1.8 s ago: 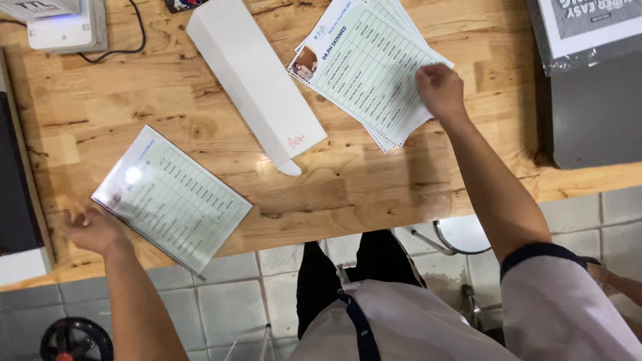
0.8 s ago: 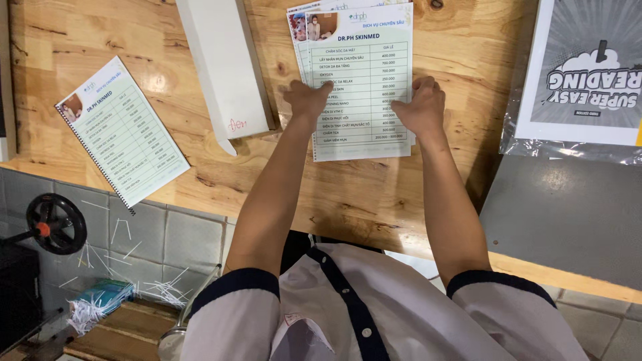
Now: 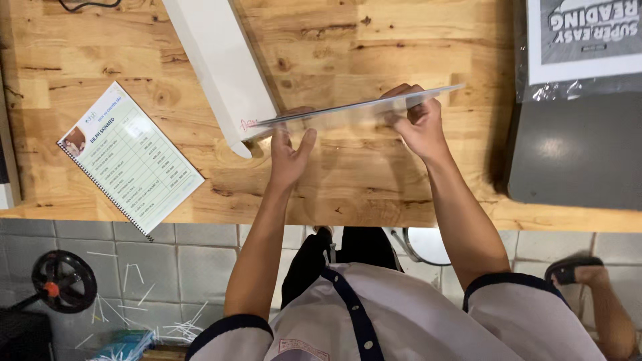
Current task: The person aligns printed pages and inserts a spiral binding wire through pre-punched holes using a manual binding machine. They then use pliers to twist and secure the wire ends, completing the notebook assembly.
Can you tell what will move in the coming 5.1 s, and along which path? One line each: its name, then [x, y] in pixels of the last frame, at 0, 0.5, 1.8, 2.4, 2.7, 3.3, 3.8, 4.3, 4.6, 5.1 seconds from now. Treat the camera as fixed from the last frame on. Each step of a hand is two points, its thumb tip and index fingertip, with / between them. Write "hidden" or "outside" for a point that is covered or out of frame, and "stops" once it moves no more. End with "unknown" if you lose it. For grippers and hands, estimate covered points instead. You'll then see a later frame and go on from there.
stack of punched printed pages: [356, 108] [348, 161] [114, 283] [214, 216] [228, 201] [229, 196] [229, 197] [248, 195] stops
long white cardboard box: [219, 60] [219, 60] [191, 81] [250, 58] [246, 51] [227, 49] [228, 74] hidden hidden hidden
black spiral binding coil: hidden hidden hidden hidden hidden hidden [252, 86] [357, 266] [334, 288] [355, 250]
left hand: [312, 129]/[297, 107] [318, 149]/[305, 132] [158, 287]/[151, 279] [224, 224]/[223, 217] [228, 220]/[233, 212] [232, 219]/[236, 211] [223, 212]/[233, 202] [299, 252]/[312, 237] [323, 262]/[322, 267] [294, 224]/[300, 222]
right hand: [388, 113]/[389, 95] [374, 135]/[387, 119] [226, 164]/[201, 143] [305, 63]/[312, 65] [315, 50]/[305, 58] [253, 62]/[259, 57] [315, 103]/[309, 90] [405, 277]/[399, 271] [346, 297]/[348, 275] [327, 237]/[328, 234]

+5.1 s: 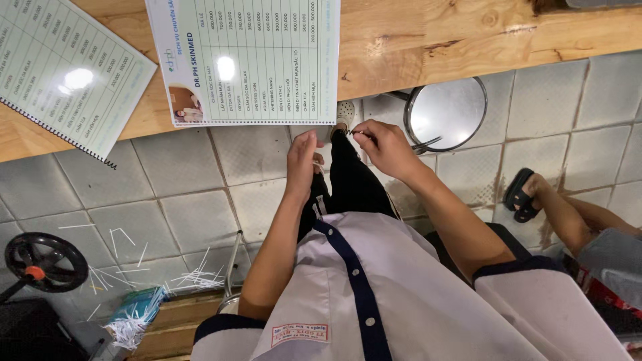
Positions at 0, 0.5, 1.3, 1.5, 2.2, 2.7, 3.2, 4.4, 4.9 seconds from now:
black spiral binding coil: [396, 142] [383, 128] [374, 123] [387, 119] [384, 109] [375, 131] [372, 133] [366, 155] [363, 150]
left hand: [311, 132]/[318, 133] [319, 127]/[325, 131] [321, 127]/[326, 130] [321, 127]/[327, 130] [321, 127]/[326, 131] [330, 132]/[334, 130] [323, 126]/[325, 133] [312, 128]/[318, 128] [312, 124]/[316, 122]
right hand: [357, 134]/[357, 131] [339, 133]/[343, 125] [342, 136]/[345, 128] [344, 134]/[344, 125] [345, 128]/[344, 124] [339, 129]/[337, 126] [331, 132]/[336, 129] [325, 141]/[330, 138] [329, 126]/[331, 126]

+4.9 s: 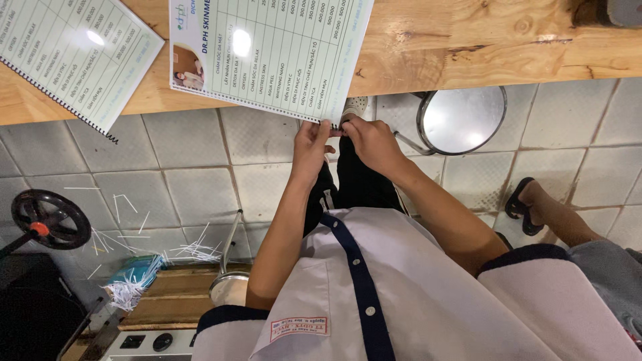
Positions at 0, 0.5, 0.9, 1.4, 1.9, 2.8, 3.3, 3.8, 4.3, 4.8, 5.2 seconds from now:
stack of punched printed pages: [269, 46] [270, 51] [267, 50] [270, 46] [279, 51] [282, 57] [281, 56] [282, 60] stops
black spiral binding coil: [376, 153] [372, 151] [372, 144] [366, 141] [362, 140] [356, 141] [349, 140] [345, 141] [338, 140] stops
left hand: [326, 121]/[330, 118] [318, 121]/[329, 124] [317, 116]/[326, 126] [314, 121]/[317, 118] [307, 118]/[310, 115] [294, 114]/[305, 123] [286, 116]/[293, 123] [284, 118]/[293, 122] [275, 116]/[285, 127] [276, 118]/[289, 122] [271, 122]/[279, 126]
right hand: [344, 125]/[346, 125] [338, 133]/[341, 133] [342, 124]/[349, 126] [341, 136]/[342, 135] [342, 133]/[345, 132] [344, 142]/[345, 142] [343, 140]/[347, 141] [343, 143]/[346, 144] [342, 147]/[349, 138] [344, 149]/[348, 142] [347, 141]/[352, 141]

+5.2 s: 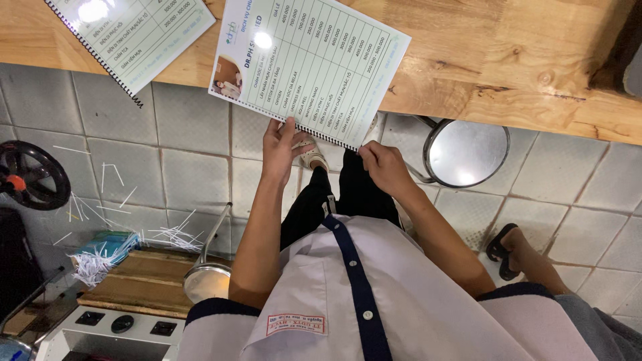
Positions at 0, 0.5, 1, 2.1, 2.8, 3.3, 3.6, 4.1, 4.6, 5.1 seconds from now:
stack of punched printed pages: [310, 65] [310, 72] [309, 75] [316, 72] [313, 73] [307, 71] [320, 69] [321, 74] [309, 70] [302, 74]
black spiral binding coil: [347, 146] [342, 149] [342, 150] [348, 145] [342, 144] [337, 143] [338, 141] [338, 143] [328, 141] [320, 141]
left hand: [289, 118]/[295, 123] [289, 120]/[294, 121] [281, 122]/[292, 126] [286, 119]/[266, 109] [282, 118]/[294, 118] [277, 114]/[282, 120] [281, 120]/[286, 119] [281, 117]/[285, 120] [272, 118]/[280, 116] [260, 118]/[271, 116]
right hand: [358, 152]/[362, 153] [355, 156]/[362, 154] [357, 158]/[364, 158] [370, 154]/[370, 156] [370, 157]/[372, 155] [371, 154]/[373, 149] [373, 160]/[376, 158] [373, 159]/[378, 158] [372, 159]/[374, 153] [373, 158]/[375, 153]

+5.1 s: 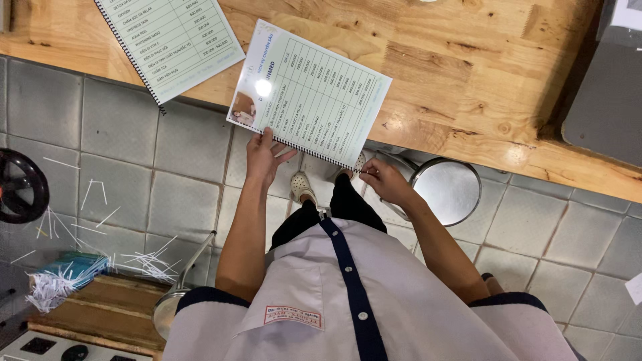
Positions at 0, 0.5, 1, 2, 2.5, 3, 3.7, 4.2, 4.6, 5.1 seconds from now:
stack of punched printed pages: [309, 96] [311, 91] [313, 92] [330, 90] [335, 93] [337, 95] [334, 97] [338, 95] [334, 101] [338, 95]
black spiral binding coil: [317, 155] [313, 148] [314, 147] [333, 145] [336, 149] [334, 150] [329, 151] stops
left hand: [268, 127]/[277, 128] [264, 127]/[272, 130] [267, 123]/[276, 124] [281, 125]/[290, 128] [285, 131]/[287, 128] [284, 132]/[281, 125] [279, 132]/[287, 136] [275, 127]/[283, 132] stops
right hand: [362, 175]/[365, 171] [361, 169]/[362, 166] [362, 165]/[364, 162] [382, 164]/[386, 163] [387, 165]/[388, 162] [388, 168]/[391, 163] [383, 164]/[385, 164] [385, 163]/[387, 166] stops

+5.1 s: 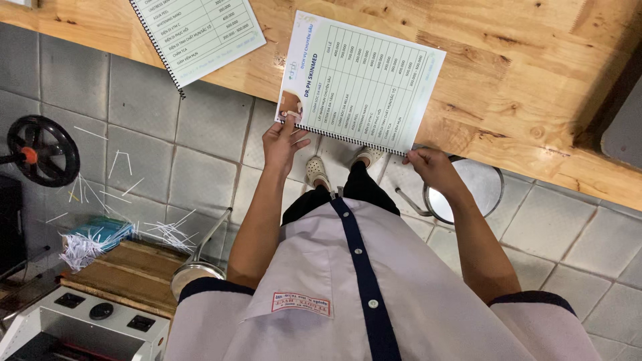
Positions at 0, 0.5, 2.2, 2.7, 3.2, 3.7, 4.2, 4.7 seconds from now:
stack of punched printed pages: [360, 85] [358, 86] [320, 13] [326, 36] [332, 54] outside outside outside
black spiral binding coil: [344, 139] [345, 141] [287, 41] [269, 33] [253, 26] outside outside outside
green and yellow pliers: hidden hidden hidden hidden hidden outside [511, 2] outside
left hand: [290, 115]/[298, 118] [283, 115]/[291, 124] outside unknown
right hand: [408, 155]/[408, 164] [410, 152]/[410, 160] outside unknown

